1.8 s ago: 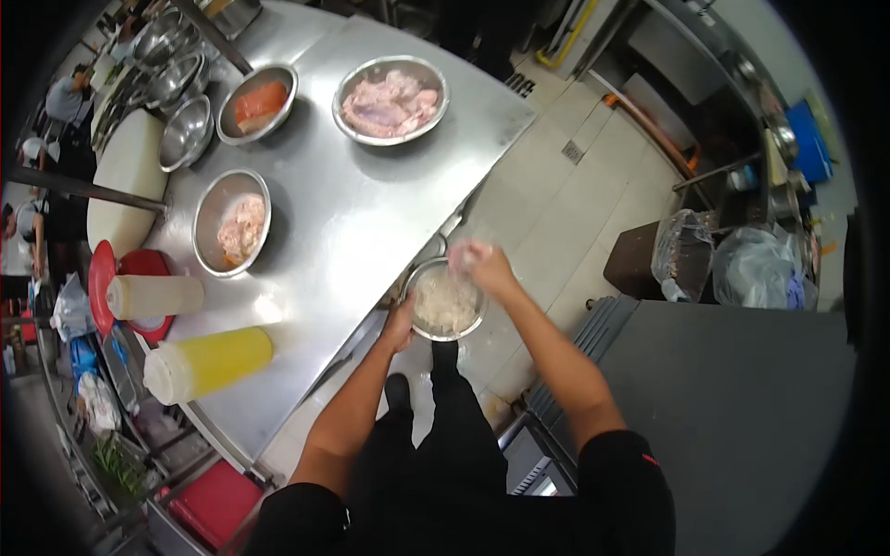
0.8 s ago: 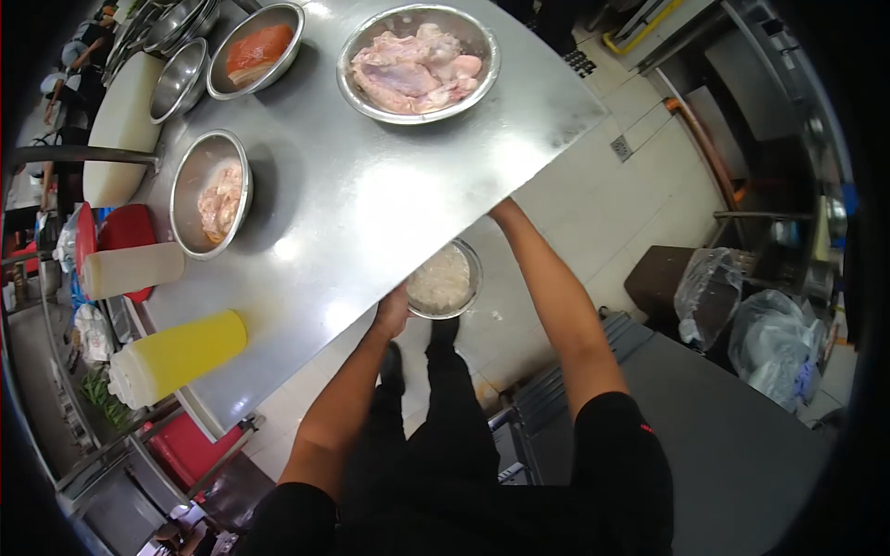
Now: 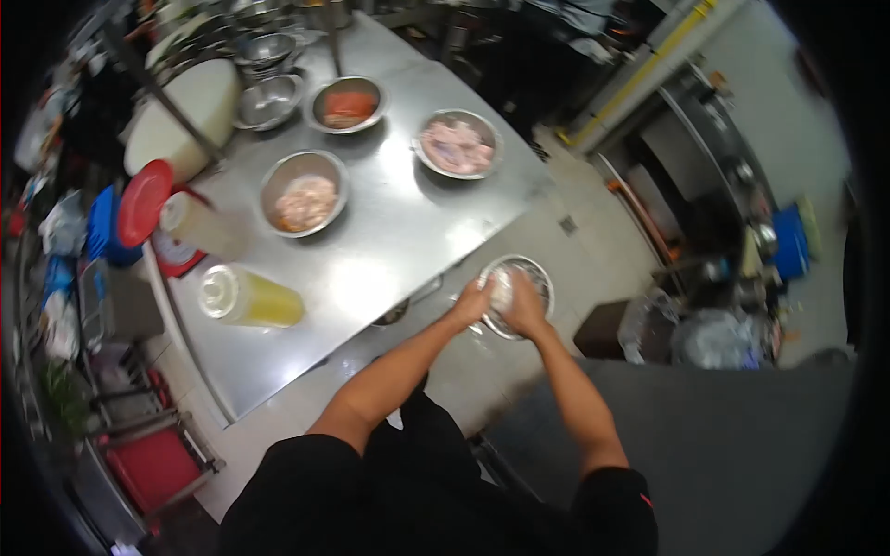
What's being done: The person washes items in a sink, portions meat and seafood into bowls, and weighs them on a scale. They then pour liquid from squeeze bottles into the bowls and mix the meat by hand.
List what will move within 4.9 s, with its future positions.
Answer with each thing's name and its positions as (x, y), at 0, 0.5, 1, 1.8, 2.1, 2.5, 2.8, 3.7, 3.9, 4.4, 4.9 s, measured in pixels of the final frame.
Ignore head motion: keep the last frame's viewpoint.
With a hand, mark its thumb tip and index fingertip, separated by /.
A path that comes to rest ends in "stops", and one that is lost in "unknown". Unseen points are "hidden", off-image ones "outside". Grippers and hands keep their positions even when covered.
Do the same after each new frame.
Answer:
steel bowl of white seafood slices: (515, 296) (528, 298) (543, 303) (527, 294) (538, 285) (525, 299) (528, 301) (520, 281) (509, 300) (503, 298) (502, 298)
left hand: (492, 274)/(497, 279) (505, 280)/(505, 269) (527, 280)/(526, 276) (508, 274)/(511, 266) (507, 272)/(511, 260) (501, 274)/(506, 262) (510, 278)/(511, 276) (499, 264)/(490, 239) (486, 281)/(485, 260) (482, 277)/(487, 264) (486, 280)/(488, 279)
right hand: (501, 303)/(507, 272) (513, 286)/(534, 273) (537, 295)/(540, 286) (536, 293)/(542, 273) (557, 275)/(559, 265) (518, 284)/(523, 274) (504, 292)/(508, 287) (491, 294)/(498, 277) (498, 286)/(501, 270) (488, 305)/(497, 298) (497, 288)/(504, 275)

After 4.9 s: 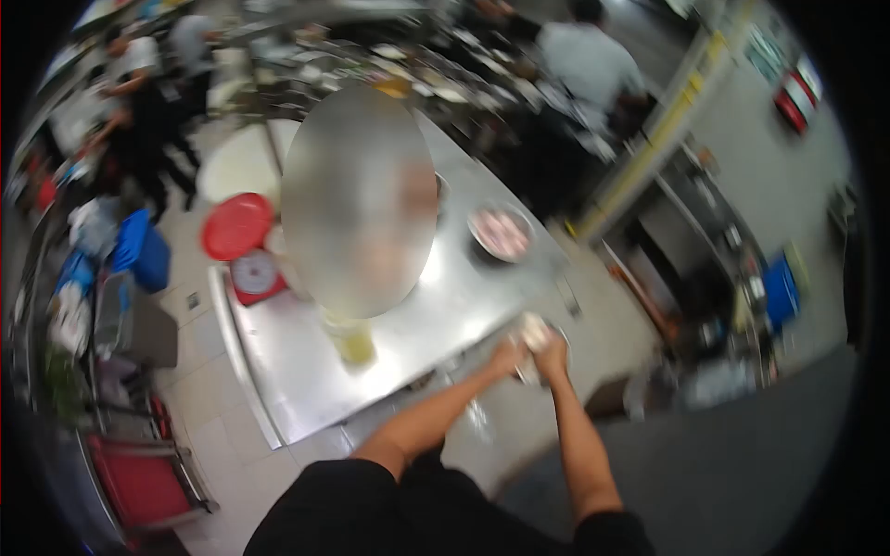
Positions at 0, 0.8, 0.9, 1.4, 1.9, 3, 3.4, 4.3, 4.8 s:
steel bowl of white seafood slices: (537, 349) (538, 340) (544, 352) (513, 375) (478, 371) (486, 363) (508, 359) (527, 364) (516, 350)
left hand: (526, 334)/(524, 336) (518, 322)/(521, 325) (522, 334)/(524, 335) (496, 361)/(495, 364) (454, 361)/(454, 364) (463, 350)/(463, 353) (489, 350)/(487, 351) (518, 338)/(518, 338) (504, 333)/(499, 331)
right hand: (533, 341)/(538, 332) (530, 356)/(531, 340) (526, 352)/(528, 335) (522, 380)/(520, 362) (488, 313)/(490, 301) (497, 355)/(488, 342) (510, 359)/(507, 344) (527, 372)/(528, 360) (515, 340)/(520, 325)

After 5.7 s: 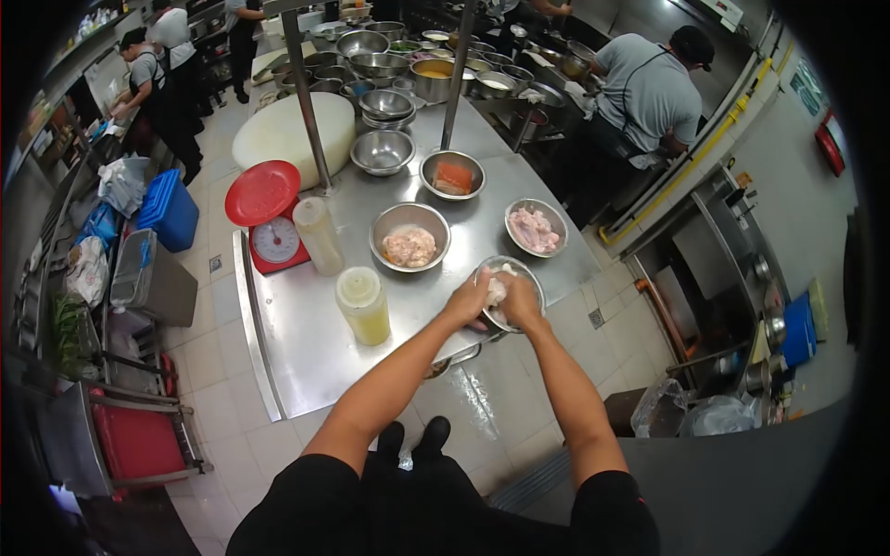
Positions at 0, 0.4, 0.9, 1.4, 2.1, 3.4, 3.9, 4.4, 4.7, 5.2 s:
steel bowl of pink meat slices: (410, 238) (410, 238) (411, 237) (405, 240) (568, 271) (583, 432) (517, 394) (464, 399) (481, 385) (506, 365)
left hand: (485, 272)/(485, 274) (429, 288)/(419, 293) (399, 252)/(386, 237) (399, 265)/(382, 258) (565, 318)/(567, 300) (662, 424)/(656, 407) (518, 380)/(514, 381) (443, 372)/(446, 378) (439, 359)/(445, 366) (488, 348)/(494, 355)
right hand: (498, 296)/(498, 278) (520, 287)/(495, 261) (507, 265)/(500, 260) (444, 234)/(446, 238) (609, 293)/(603, 288) (590, 455)/(589, 457) (556, 376)/(559, 377) (486, 287)/(491, 281) (490, 291)/(494, 286) (524, 306)/(518, 306)

